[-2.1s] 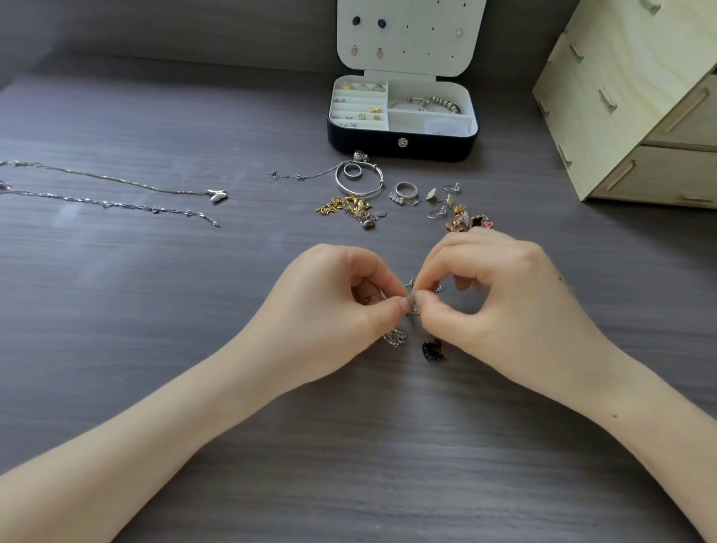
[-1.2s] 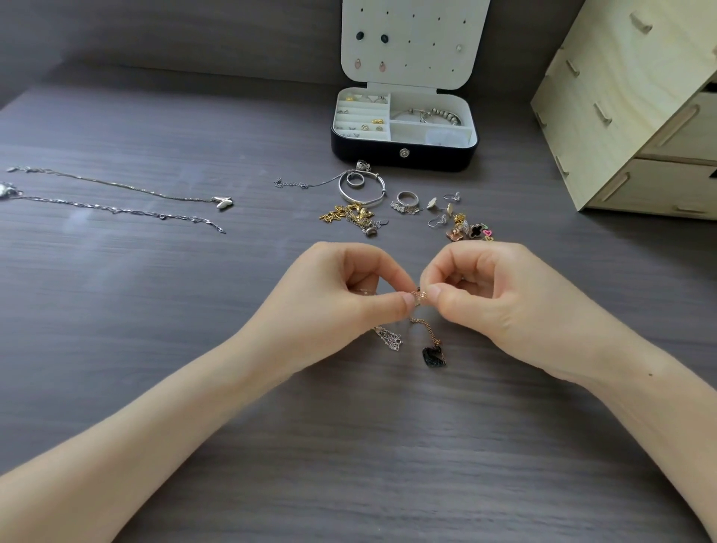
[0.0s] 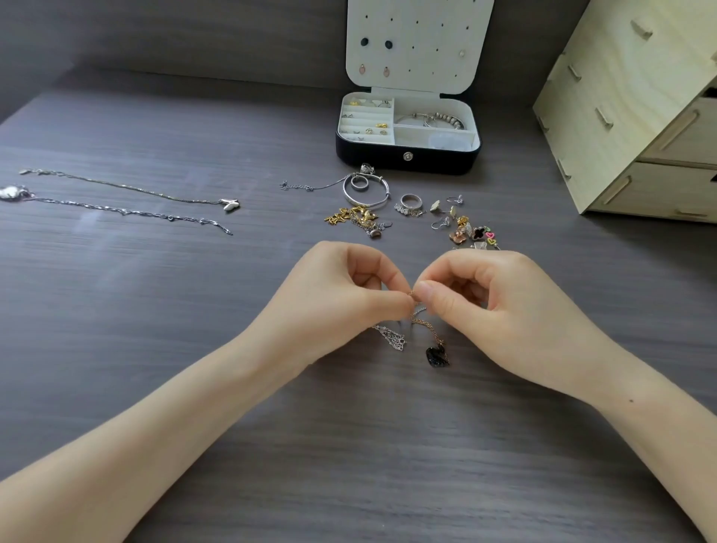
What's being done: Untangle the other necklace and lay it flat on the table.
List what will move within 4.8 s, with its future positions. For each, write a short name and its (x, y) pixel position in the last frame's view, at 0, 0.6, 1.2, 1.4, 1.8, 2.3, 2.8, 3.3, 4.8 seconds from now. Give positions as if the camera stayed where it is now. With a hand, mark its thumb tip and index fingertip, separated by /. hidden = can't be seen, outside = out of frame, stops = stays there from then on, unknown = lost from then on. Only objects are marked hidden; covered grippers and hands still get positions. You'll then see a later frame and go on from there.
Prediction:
rose-gold necklace with black swan pendant: (432, 333) (432, 333) (422, 338) (424, 337) (431, 312) (429, 328) (430, 337) (430, 329) (396, 332)
silver necklace with zigzag pendant: (392, 335) (395, 337) (391, 331) (393, 331) (397, 331) (399, 339) (398, 343) (398, 335) (363, 313)
left hand: (418, 309)/(414, 309) (418, 314)/(411, 314) (397, 291)/(397, 295) (398, 299)/(399, 301) (407, 306)/(401, 306) (416, 310)/(413, 304) (428, 310)/(415, 324) (417, 292)/(400, 312) (347, 276)/(344, 298)
right hand: (412, 287)/(411, 307) (416, 273)/(427, 300) (406, 280)/(427, 323) (415, 290)/(460, 328) (443, 270)/(479, 281) (431, 261)/(447, 272) (454, 248)/(445, 263) (423, 260)/(429, 278) (452, 353)/(459, 370)

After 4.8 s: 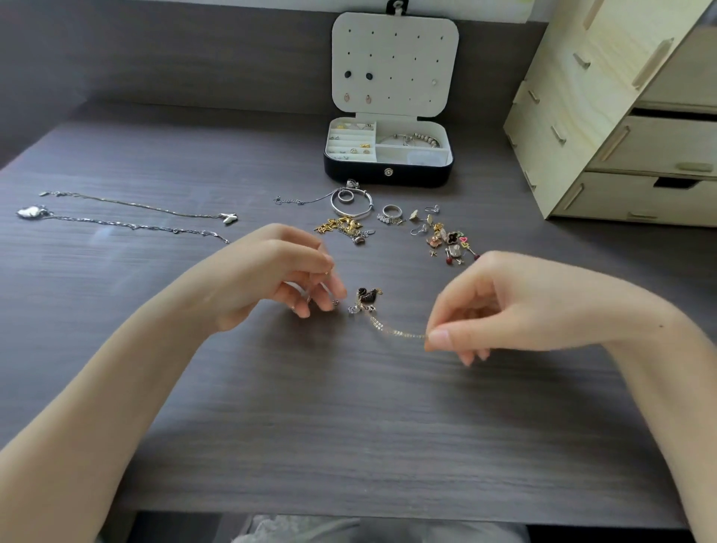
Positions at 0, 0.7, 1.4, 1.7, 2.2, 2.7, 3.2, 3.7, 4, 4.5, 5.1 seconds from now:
rose-gold necklace with black swan pendant: (376, 322) (390, 337) (395, 337) (381, 334) (376, 337) (376, 337) (376, 337) (376, 337) (387, 335) (375, 325) (350, 318)
silver necklace with zigzag pendant: (347, 307) (322, 352) (319, 333) (315, 330) (324, 322) (316, 319) (332, 311) (338, 299) (340, 313) (322, 347) (277, 369)
left hand: (331, 274)/(330, 294) (332, 339)/(322, 362) (355, 308)/(366, 307) (368, 302)/(364, 302) (362, 284)/(361, 289) (345, 267)/(356, 270) (307, 299)/(359, 298) (323, 296)/(358, 303) (337, 304)/(346, 311) (290, 322)/(299, 323) (287, 357)/(302, 350)
right hand: (424, 337)/(431, 353) (357, 294)/(340, 277) (383, 298)/(389, 291) (376, 343)/(378, 335) (385, 321)/(389, 319) (387, 308)/(362, 300) (410, 301)/(367, 296) (388, 330)/(397, 322) (430, 344)/(429, 326) (414, 262)/(422, 272) (297, 248)/(294, 245)

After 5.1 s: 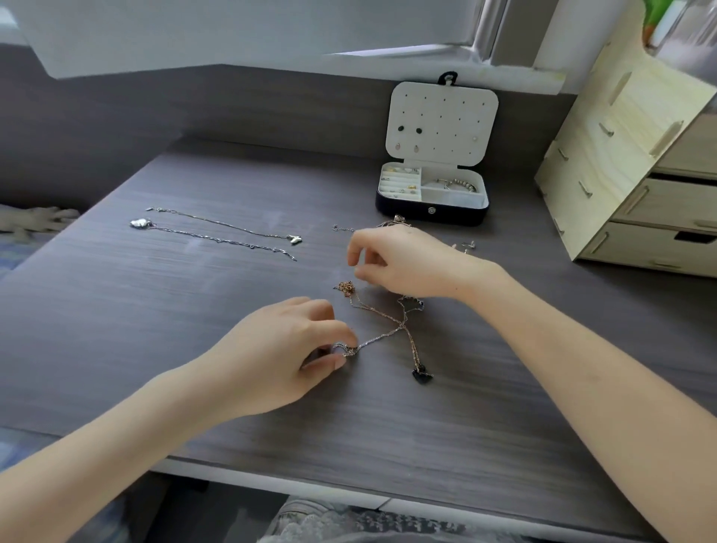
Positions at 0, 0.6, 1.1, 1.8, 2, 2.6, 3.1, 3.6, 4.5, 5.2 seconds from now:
rose-gold necklace with black swan pendant: (401, 325) (401, 325) (401, 325) (401, 325) (401, 325) (385, 318) (374, 324) (374, 222) (209, 285) (170, 297)
silver necklace with zigzag pendant: (378, 338) (378, 332) (296, 232) (219, 262) (229, 264) (190, 259) stops
left hand: (346, 355)/(354, 352) (380, 305)/(390, 285) (246, 246)/(253, 267) (146, 231)/(135, 236) (151, 223)/(146, 229) (355, 282)/(351, 274) (332, 240)/(327, 247) (290, 244)/(292, 239) (88, 261)/(95, 259) (327, 236)/(336, 235)
right hand: (355, 267)/(351, 265) (420, 263)/(427, 267) (347, 184)/(340, 182) (271, 250)/(273, 242) (301, 246)/(303, 249) (384, 364)/(413, 345) (430, 333)/(439, 336) (460, 172)/(453, 171) (244, 276)/(252, 276) (420, 300)/(419, 301)

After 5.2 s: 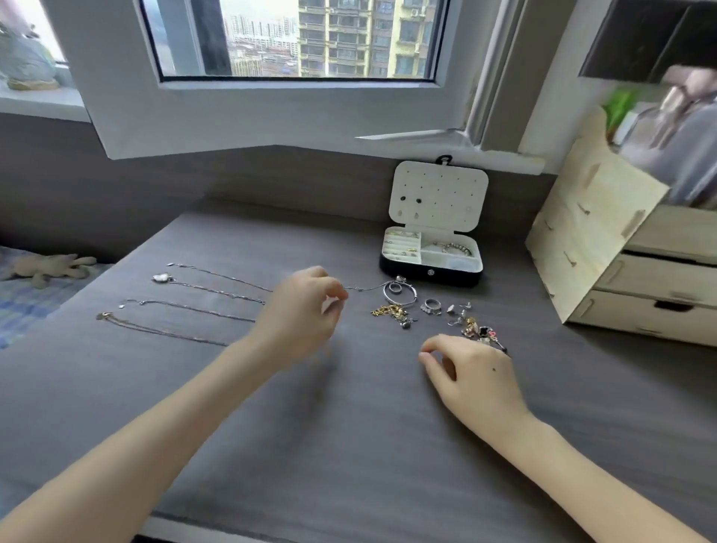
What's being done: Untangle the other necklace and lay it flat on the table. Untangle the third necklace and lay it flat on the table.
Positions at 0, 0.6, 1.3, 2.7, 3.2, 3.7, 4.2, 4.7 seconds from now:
tangled gold and silver chains: (394, 313) (399, 319) (399, 336) (417, 383) (420, 382) (424, 388) (427, 391) (431, 398)
left hand: (336, 296)/(345, 294) (353, 335)/(393, 336) (360, 337)/(388, 338) (362, 366)/(411, 370) (379, 389)/(418, 417) (379, 374)/(411, 403) (365, 360)/(389, 370) (380, 379)/(422, 400)
right hand: (422, 359)/(421, 360) (412, 359)/(404, 359) (397, 352)/(410, 356) (424, 370)/(429, 370) (430, 394)/(437, 398) (431, 389)/(435, 381) (430, 391)/(442, 397) (406, 360)/(410, 366)

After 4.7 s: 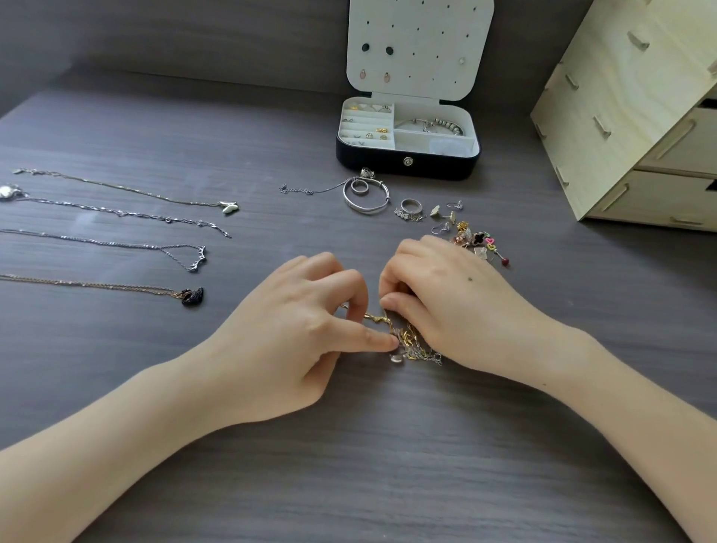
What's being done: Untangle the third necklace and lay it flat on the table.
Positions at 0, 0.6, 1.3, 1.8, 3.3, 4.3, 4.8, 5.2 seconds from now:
tangled gold and silver chains: (408, 339) (399, 323) (424, 339) (420, 337) (421, 326) (397, 326) (402, 337) (409, 337)
left hand: (336, 321)/(395, 341) (336, 317)/(388, 324) (337, 317)/(397, 323) (338, 323)/(399, 331) (323, 300)/(370, 316) (336, 306)/(371, 319) (354, 307)/(356, 308) (354, 295)/(348, 304)
right hand: (374, 289)/(380, 296) (390, 333)/(395, 312) (417, 322)/(415, 315) (414, 323)/(408, 327) (422, 307)/(430, 320) (392, 347)/(403, 336) (384, 309)/(391, 316) (400, 284)/(404, 295)

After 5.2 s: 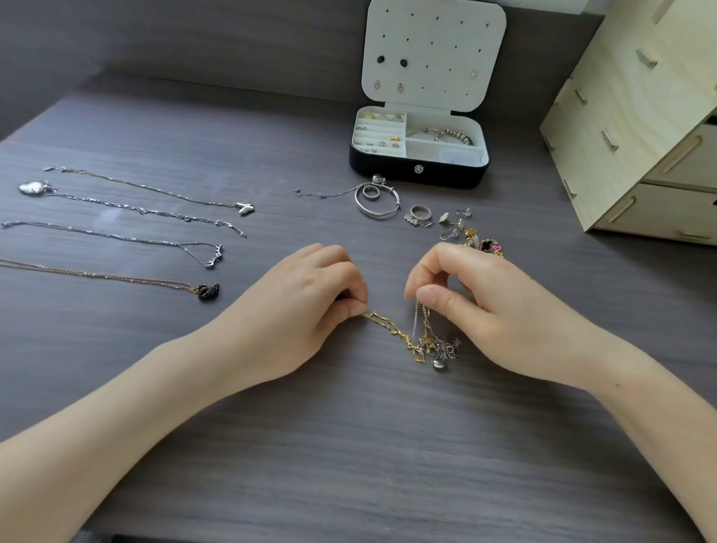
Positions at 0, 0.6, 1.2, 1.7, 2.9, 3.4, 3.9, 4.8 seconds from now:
tangled gold and silver chains: (417, 338) (417, 341) (409, 328) (398, 314) (396, 315) (402, 305) (394, 299) (396, 323)
left hand: (365, 295)/(357, 304) (373, 278)/(367, 282) (395, 295)/(373, 302) (360, 274)/(358, 280) (351, 271)/(348, 280) (352, 275)/(344, 285) (348, 273)/(341, 280) (381, 347)/(383, 314)
right hand: (410, 286)/(413, 297) (393, 291)/(399, 306) (364, 271)/(366, 275) (375, 272)/(368, 275) (374, 290)/(377, 292) (395, 258)/(393, 267) (369, 363)/(356, 360) (443, 324)/(453, 330)

